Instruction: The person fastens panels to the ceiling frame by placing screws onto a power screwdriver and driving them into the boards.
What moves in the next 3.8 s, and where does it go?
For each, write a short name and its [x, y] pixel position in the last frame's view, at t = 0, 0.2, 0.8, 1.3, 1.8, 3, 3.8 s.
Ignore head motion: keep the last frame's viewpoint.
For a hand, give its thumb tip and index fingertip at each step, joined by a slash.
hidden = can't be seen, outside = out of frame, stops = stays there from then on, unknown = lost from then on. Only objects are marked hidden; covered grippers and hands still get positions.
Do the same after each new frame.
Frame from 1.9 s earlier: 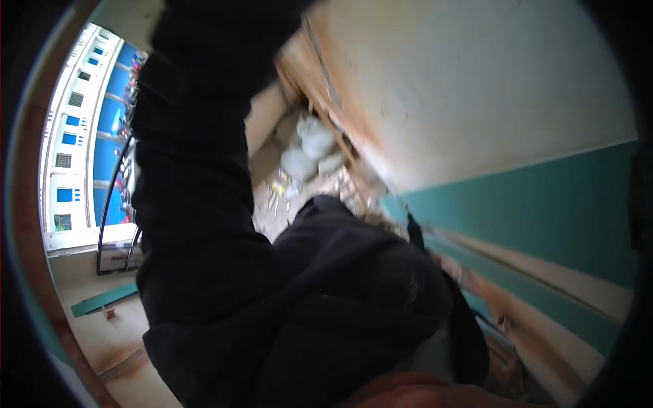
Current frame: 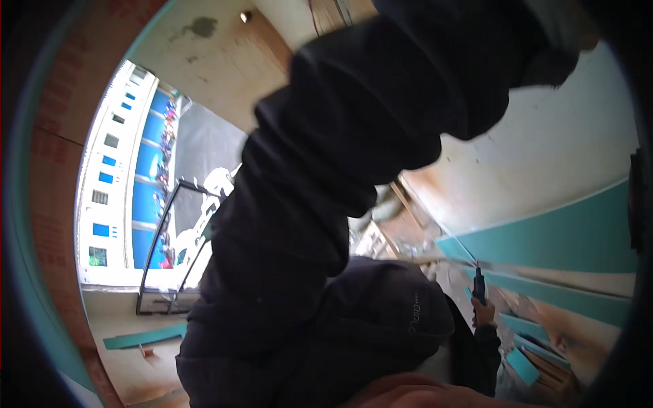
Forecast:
blue and black power screwdriver: [480, 289] [459, 277] [452, 276] [419, 251] [368, 225] [338, 203] [351, 187]
right hand: [472, 297]/[473, 305] [454, 289]/[458, 292] [434, 304]/[444, 299] [411, 271]/[421, 264] [360, 244]/[379, 238] [325, 219]/[342, 221] [336, 201]/[352, 200]

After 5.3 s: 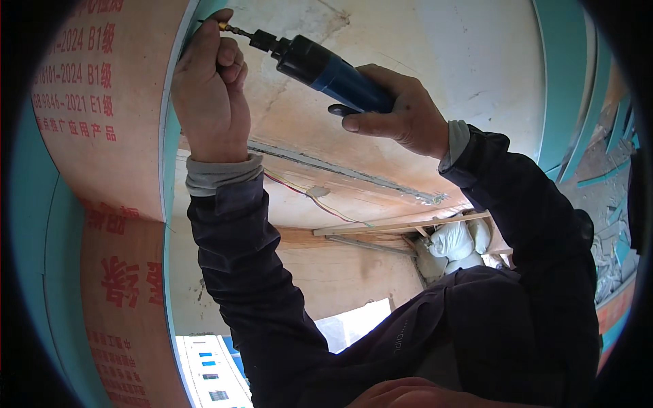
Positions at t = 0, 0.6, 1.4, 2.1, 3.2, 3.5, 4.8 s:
blue and black power screwdriver: [329, 75] [318, 70] [313, 62] [311, 60] [423, 186] [420, 228] [430, 263]
left hand: [206, 24]/[227, 11] [151, 167]/[172, 152] unknown
right hand: [347, 129]/[344, 86] [331, 120]/[330, 82] [326, 112]/[327, 70] [330, 105]/[328, 66] [428, 221]/[433, 209] [422, 256]/[428, 240] [438, 288]/[443, 268]

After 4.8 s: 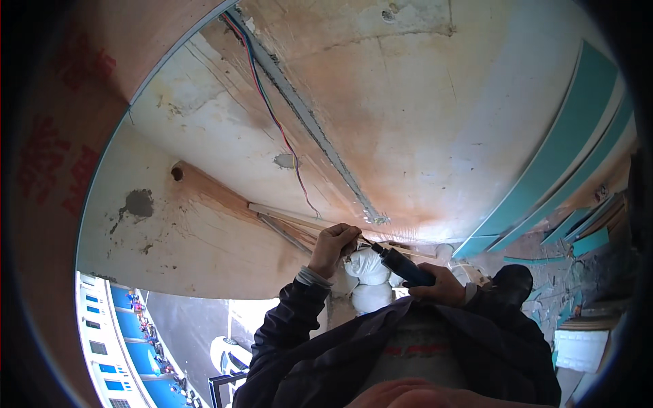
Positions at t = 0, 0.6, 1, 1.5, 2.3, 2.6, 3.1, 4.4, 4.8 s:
blue and black power screwdriver: [405, 267] [393, 250] [334, 105] [311, 86] [305, 86] [303, 83] [304, 76] [301, 75] [393, 225]
small black screw: [358, 236] [322, 135] [276, 20] [263, 11] outside outside hidden hidden hidden
left hand: [354, 228]/[358, 234] [343, 204]/[348, 209] [275, 29]/[293, 27] [258, 7]/[273, 1] [176, 38]/[173, 56] [178, 34]/[174, 51] [178, 34]/[173, 52] [172, 54]/[174, 70] [328, 259]/[334, 255]
right hand: [412, 293]/[413, 276] [398, 278]/[401, 258] [337, 152]/[339, 122] [313, 134]/[315, 102] [303, 128]/[308, 101] [300, 125]/[305, 98] [303, 119]/[307, 92] [301, 124]/[310, 93] [403, 253]/[402, 235]

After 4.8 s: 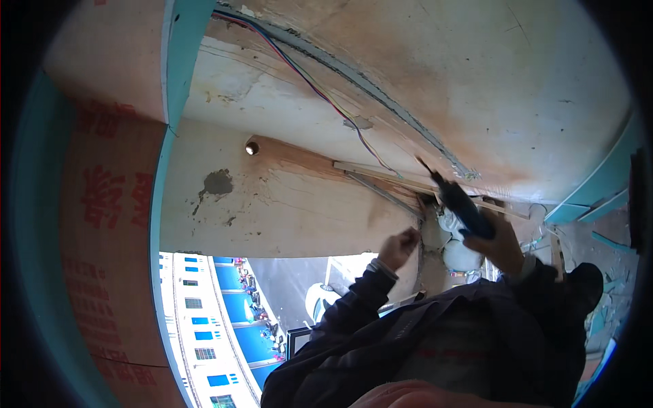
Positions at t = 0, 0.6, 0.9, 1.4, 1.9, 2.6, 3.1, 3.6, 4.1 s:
blue and black power screwdriver: [462, 207] [474, 219] [436, 150] [327, 62] [308, 52] [301, 65] [307, 61] stops
left hand: [403, 229]/[409, 224] [327, 120]/[335, 124] [161, 35]/[191, 9] [145, 55]/[151, 64] [171, 55]/[161, 69] stops
right hand: [468, 243]/[471, 220] [477, 257]/[481, 228] [443, 206]/[445, 168] [342, 126]/[347, 77] [324, 112]/[327, 65] [315, 124]/[320, 71] [319, 121]/[326, 69] stops

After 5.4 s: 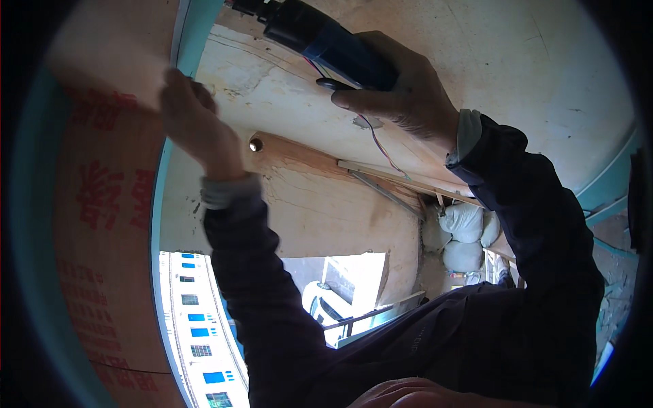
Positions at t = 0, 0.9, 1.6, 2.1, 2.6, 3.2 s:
blue and black power screwdriver: [326, 44] [474, 228] [475, 240] [472, 254] [473, 258] [450, 235]
left hand: [183, 70]/[197, 82] [410, 165]/[415, 153] [422, 201]/[427, 194] [412, 208]/[423, 207] [409, 216]/[420, 219] [384, 190]/[397, 191]
right hand: [343, 106]/[347, 58] [475, 260]/[481, 238] [478, 269]/[482, 251] [476, 285]/[480, 260] [477, 290]/[480, 264] [454, 270]/[457, 250]

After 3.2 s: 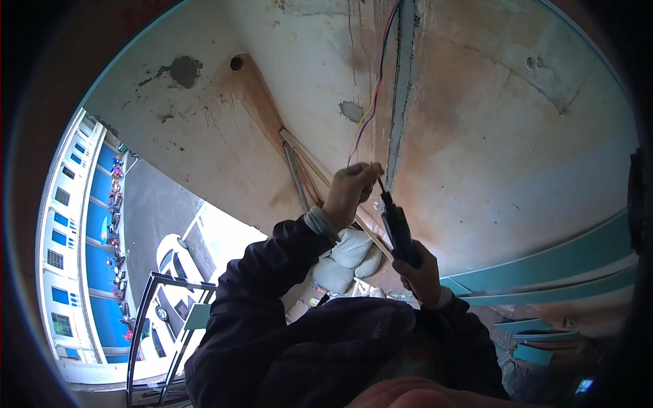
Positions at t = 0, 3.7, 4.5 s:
blue and black power screwdriver: [399, 234] [293, 31] [295, 24]
right hand: [393, 264]/[398, 248] [287, 56]/[293, 45] [286, 49]/[293, 38]

